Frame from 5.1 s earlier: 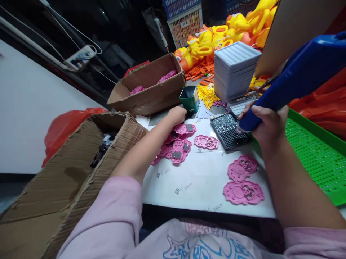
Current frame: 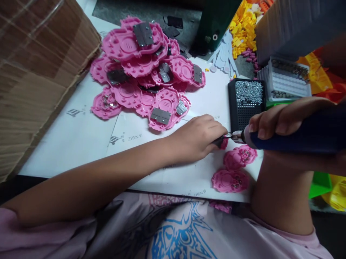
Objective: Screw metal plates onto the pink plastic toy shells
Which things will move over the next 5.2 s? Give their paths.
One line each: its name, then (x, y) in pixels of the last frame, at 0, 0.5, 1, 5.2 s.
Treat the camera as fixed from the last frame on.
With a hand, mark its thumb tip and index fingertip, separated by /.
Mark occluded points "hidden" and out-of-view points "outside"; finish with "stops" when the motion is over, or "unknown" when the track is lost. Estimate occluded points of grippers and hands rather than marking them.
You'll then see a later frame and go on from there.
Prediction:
left hand: (219, 145)/(224, 139) (219, 146)/(227, 138) (224, 148)/(220, 137) (217, 149)/(218, 134)

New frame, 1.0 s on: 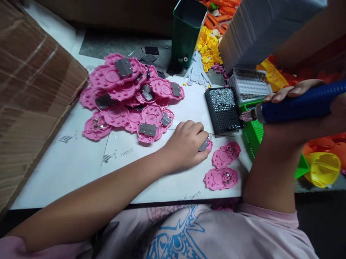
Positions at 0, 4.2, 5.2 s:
blue electric screwdriver: hidden (294, 96) (285, 91)

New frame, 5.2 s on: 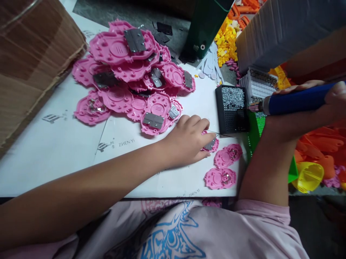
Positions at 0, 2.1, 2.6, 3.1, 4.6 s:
blue electric screwdriver: (302, 100) hidden hidden (297, 99) (258, 143)
left hand: (209, 152)/(212, 137) (206, 146)/(206, 135) stops

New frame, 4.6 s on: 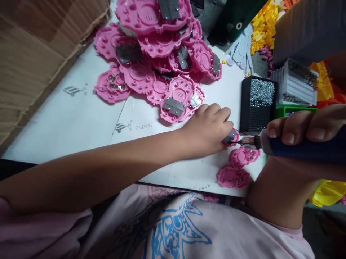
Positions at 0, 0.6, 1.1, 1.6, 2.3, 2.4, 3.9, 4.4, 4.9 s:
blue electric screwdriver: (305, 145) (306, 149) (307, 151) outside outside outside outside outside outside
pink plastic toy shell: (227, 137) (226, 138) (226, 138) (198, 91) (185, 84) stops
dark metal plate: (230, 136) (230, 136) (231, 135) (208, 90) (195, 83) stops
pink plastic toy shell: (233, 177) (233, 177) (233, 177) (233, 177) (233, 177) (233, 177) (215, 162) (211, 157) (207, 157)
left hand: (225, 141)/(225, 129) (225, 141)/(225, 130) (226, 143)/(225, 130) (212, 104)/(201, 86) (225, 39)/(219, 42) (221, 43)/(218, 39) (233, 163)/(227, 144) (224, 163)/(225, 160) (216, 161)/(219, 155)

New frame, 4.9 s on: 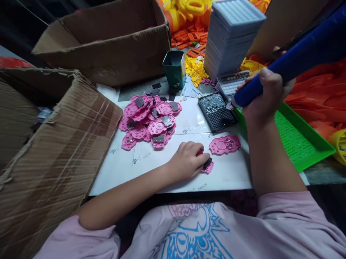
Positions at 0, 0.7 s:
blue electric screwdriver: (287, 68) (270, 66)
right hand: (266, 74)/(271, 71) (253, 72)/(258, 69)

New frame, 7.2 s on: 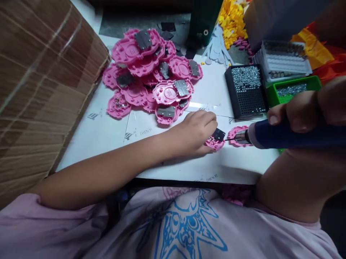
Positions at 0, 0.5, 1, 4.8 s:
blue electric screwdriver: (300, 135) (280, 131) (278, 134) hidden
right hand: outside/(331, 106) outside/(315, 122) outside/(312, 124) unknown

